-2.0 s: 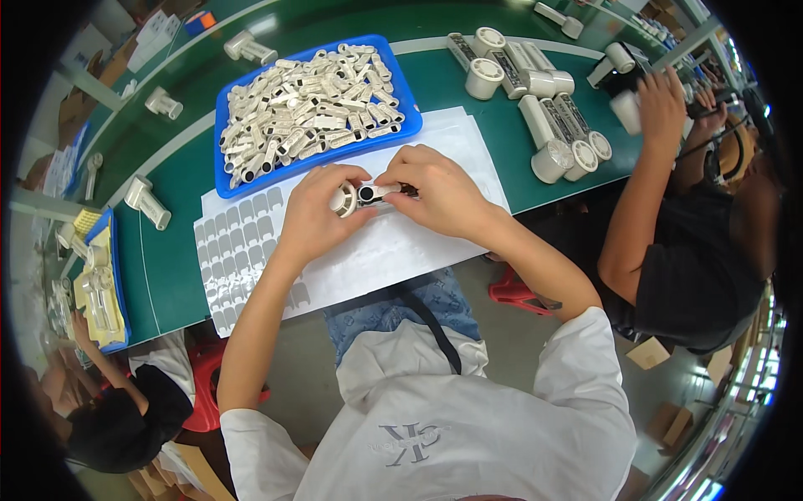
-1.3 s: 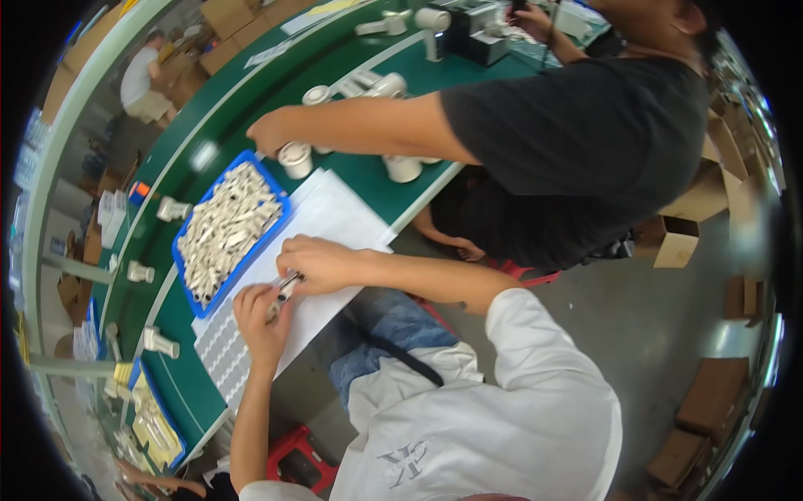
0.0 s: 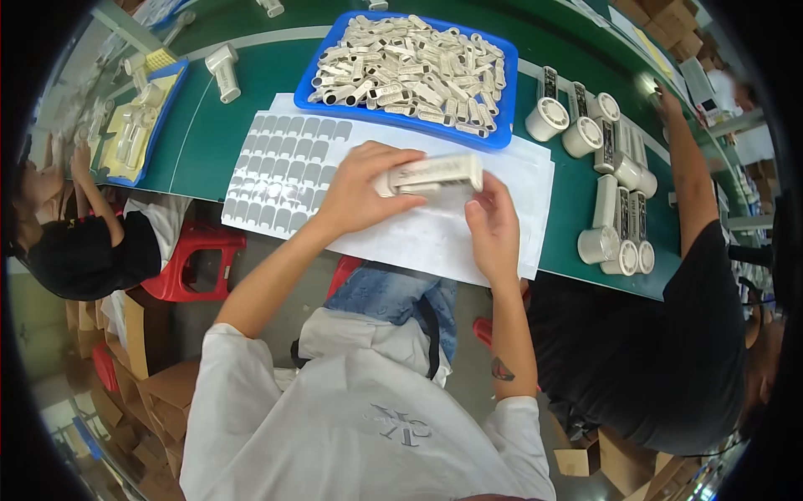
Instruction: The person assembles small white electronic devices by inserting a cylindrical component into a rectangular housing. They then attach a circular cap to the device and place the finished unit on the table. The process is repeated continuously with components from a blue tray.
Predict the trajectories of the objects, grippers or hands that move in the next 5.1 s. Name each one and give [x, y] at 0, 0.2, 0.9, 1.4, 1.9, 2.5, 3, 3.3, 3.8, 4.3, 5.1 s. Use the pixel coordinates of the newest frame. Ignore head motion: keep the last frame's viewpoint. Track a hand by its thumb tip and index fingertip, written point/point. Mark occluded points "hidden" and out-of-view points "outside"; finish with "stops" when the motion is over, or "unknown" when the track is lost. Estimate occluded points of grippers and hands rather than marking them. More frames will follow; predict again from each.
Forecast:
white handheld fan: [420, 177] [275, 146] [250, 171] [244, 175] [261, 188] [462, 197] [467, 201] [467, 199] [468, 196] [467, 198] [448, 187]
white cover with black circle: [427, 169] [256, 129] hidden hidden hidden hidden hidden hidden hidden hidden hidden
gray sticker: hidden hidden hidden hidden [364, 150] [505, 225] [476, 205] [474, 203] [474, 198] [472, 200] [448, 193]
left hand: [416, 202]/[419, 158] [285, 164]/[272, 133] [239, 139]/[250, 123] [237, 141]/[246, 123] [245, 160]/[264, 136] [479, 223]/[476, 201] [487, 233]/[484, 202] [490, 233]/[485, 200] [489, 227]/[485, 197] [483, 221]/[484, 193] [462, 209]/[466, 190]
right hand: [461, 202]/[472, 177] [404, 200]/[410, 180] [312, 187]/[314, 180] [315, 182]/[318, 172] [346, 150]/[358, 137] [514, 227]/[561, 187] [475, 215]/[521, 159] [474, 213]/[519, 159] [474, 210]/[516, 161] [473, 210]/[509, 163] [486, 186]/[482, 166]

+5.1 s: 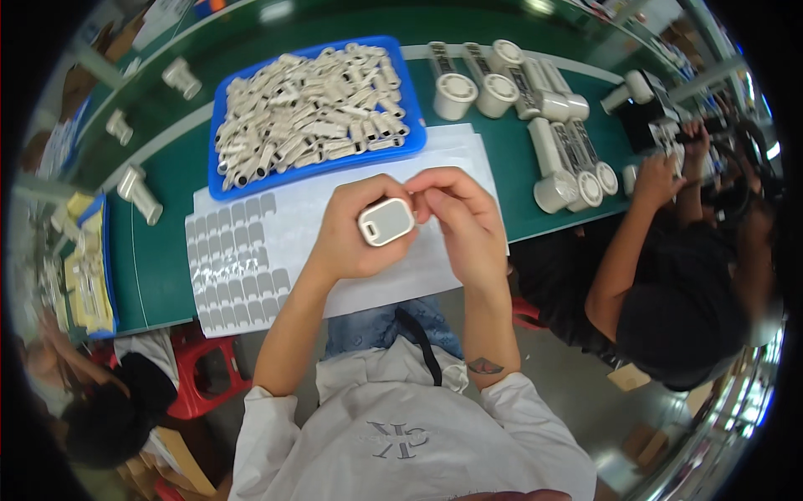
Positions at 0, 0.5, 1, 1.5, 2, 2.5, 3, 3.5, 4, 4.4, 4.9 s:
white handheld fan: [384, 219] [251, 42] [289, 26] [269, 37] stops
white handheld fan: [450, 88] [450, 88] [450, 88] [449, 86] [466, 52] [329, 223] [365, 220] [370, 204] [376, 205] [391, 204] [388, 214]
white cover with black circle: hidden hidden hidden hidden hidden hidden [377, 114] [394, 120] [370, 177] [411, 163] [472, 185]
gray sticker: [388, 222] [237, 24] [299, 19] hidden hidden hidden hidden hidden hidden hidden hidden
left hand: [408, 230]/[403, 211] [267, 44]/[269, 17] [307, 31]/[302, 10] [467, 80]/[437, 79] [442, 49]/[457, 36] [309, 240]/[358, 182] [358, 228]/[372, 198] [370, 217]/[375, 178] [366, 186]/[360, 161] [386, 214]/[379, 170] [377, 227]/[385, 201]
right hand: [419, 201]/[406, 184] [395, 233]/[395, 210] [401, 246]/[398, 230] [402, 239]/[399, 227] [398, 226]/[394, 217] [400, 209]/[394, 203] [374, 116]/[372, 103] [389, 125]/[389, 119] [386, 173]/[383, 169] [429, 179]/[427, 155] [477, 199]/[467, 183]

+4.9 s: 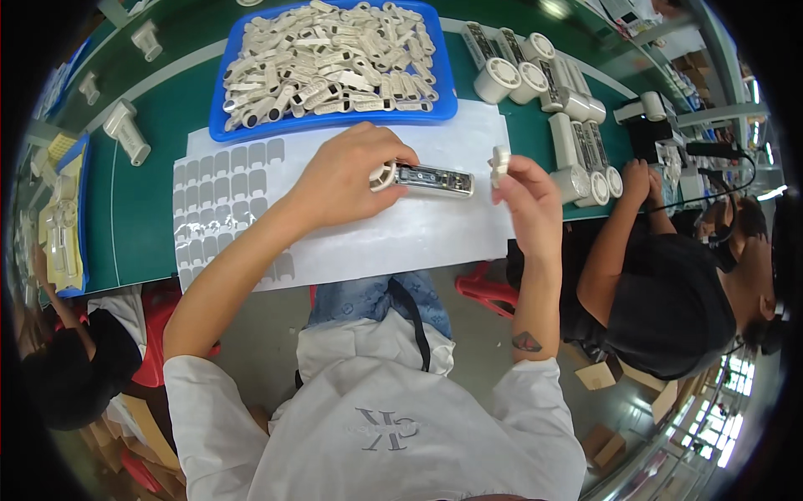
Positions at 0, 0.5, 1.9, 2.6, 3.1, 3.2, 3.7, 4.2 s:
white handheld fan: [417, 179] [414, 183] [396, 214] [403, 198] [340, 143] [242, 146] [197, 205] [190, 214]
white cover with black circle: [499, 165] [443, 169] [402, 207] [408, 186] [358, 122] [240, 109] [164, 185] [145, 214]
left hand: [395, 192]/[408, 166] [398, 197]/[417, 166] [375, 223]/[389, 195] [392, 208]/[401, 168] [352, 171]/[333, 147] [266, 162]/[256, 137] [176, 197]/[197, 173] [147, 204]/[187, 173]
right hand: [503, 179]/[494, 163] [447, 187]/[449, 166] [405, 227]/[405, 176] [407, 212]/[415, 167] [407, 165]/[413, 130] [351, 176]/[346, 152] [291, 157]/[286, 146] [284, 159]/[283, 146]

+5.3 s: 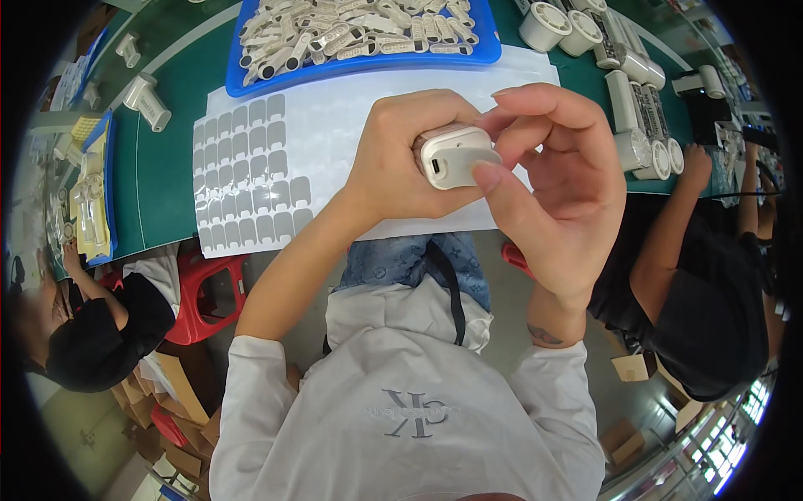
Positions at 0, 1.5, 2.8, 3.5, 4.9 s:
white handheld fan: [449, 154] [449, 159] outside outside outside
white handheld fan: [541, 23] [541, 23] [541, 23] [535, 7] [366, 106]
gray sticker: [467, 164] [461, 166] outside hidden hidden
left hand: [494, 176]/[477, 143] [489, 177]/[478, 144] outside [567, 78]/[557, 32] [179, 100]/[148, 98]
right hand: [478, 178]/[501, 90] [473, 174]/[489, 98] [576, 176]/[575, 150] [603, 197]/[598, 178] [499, 125]/[493, 108]

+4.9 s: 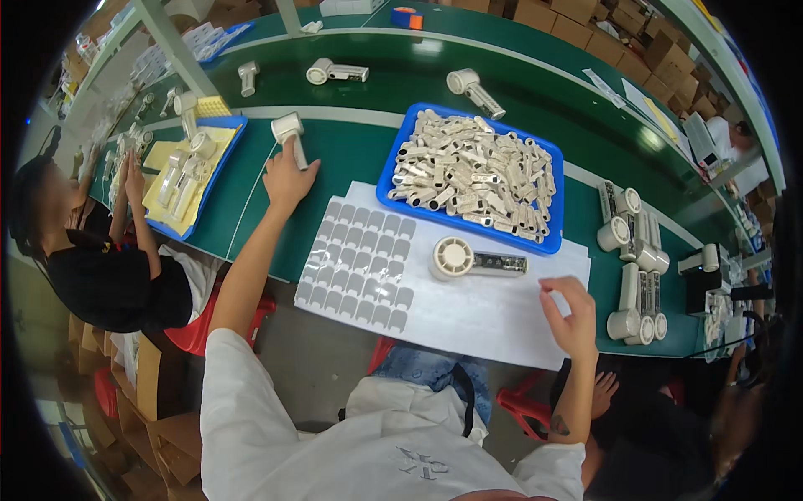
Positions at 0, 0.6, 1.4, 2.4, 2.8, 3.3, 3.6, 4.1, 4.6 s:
white handheld fan: [476, 261] [476, 261] [489, 262] [498, 271] [497, 271] [504, 273] [504, 272] stops
white handheld fan: [291, 137] [407, 74] [402, 96] stops
white cover with black circle: hidden hidden [521, 230] [560, 293] [558, 307] [522, 272] [514, 268] stops
left hand: [312, 159]/[287, 137] [400, 92]/[396, 74] [462, 305]/[486, 257] [472, 278]/[491, 259] [475, 280]/[492, 259] [496, 283]/[509, 263] [497, 282]/[507, 261] [493, 276]/[505, 254] [491, 273]/[507, 253]
right hand: [544, 296]/[545, 284] [553, 359]/[557, 350] [516, 242]/[518, 229] [556, 292]/[560, 283] [565, 311]/[559, 297] [532, 281]/[532, 264] [524, 272]/[523, 261] stops

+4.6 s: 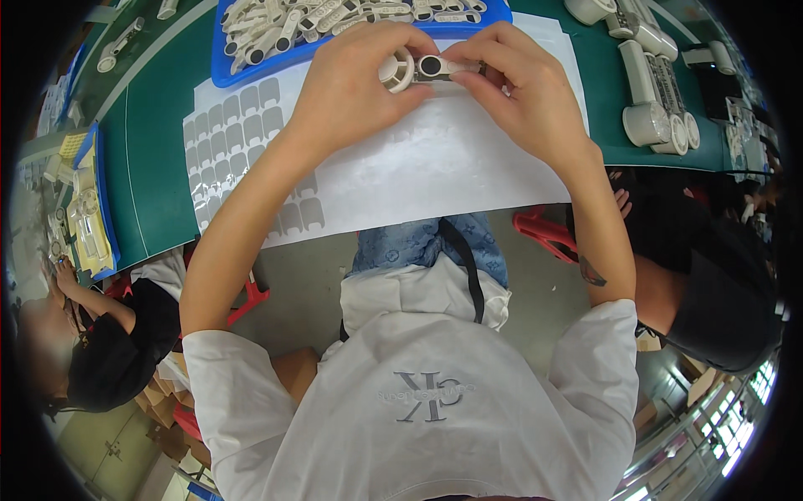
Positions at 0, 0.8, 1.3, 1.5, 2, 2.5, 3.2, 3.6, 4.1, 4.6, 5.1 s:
white handheld fan: [429, 71] [459, 112] [449, 104] [456, 100] [481, 91] [477, 101] [221, 112] [193, 171] [226, 148] [202, 152] [468, 134]
white cover with black circle: [445, 68] [463, 104] [459, 97] [463, 94] [478, 87] [475, 91] [166, 93] [141, 198] [174, 183] [164, 188] hidden
gray sticker: hidden hidden hidden hidden hidden hidden hidden [308, 170] [318, 170] [319, 170] [516, 172]
left hand: [418, 89]/[426, 51] [442, 127]/[448, 85] [457, 124]/[439, 80] [449, 116]/[438, 81] [451, 110]/[433, 90] [442, 114]/[417, 99] [227, 128]/[211, 103] [154, 161]/[166, 141] [208, 142]/[189, 121] [148, 142]/[159, 107] [506, 165]/[491, 128]
right hand: [465, 76]/[456, 59] [466, 143]/[457, 84] [458, 131]/[454, 79] [464, 129]/[457, 76] [472, 119]/[465, 70] [472, 123]/[464, 74] [434, 99]/[422, 69] [317, 182]/[310, 163] [325, 179]/[313, 162] [320, 183]/[319, 168] [530, 171]/[577, 64]

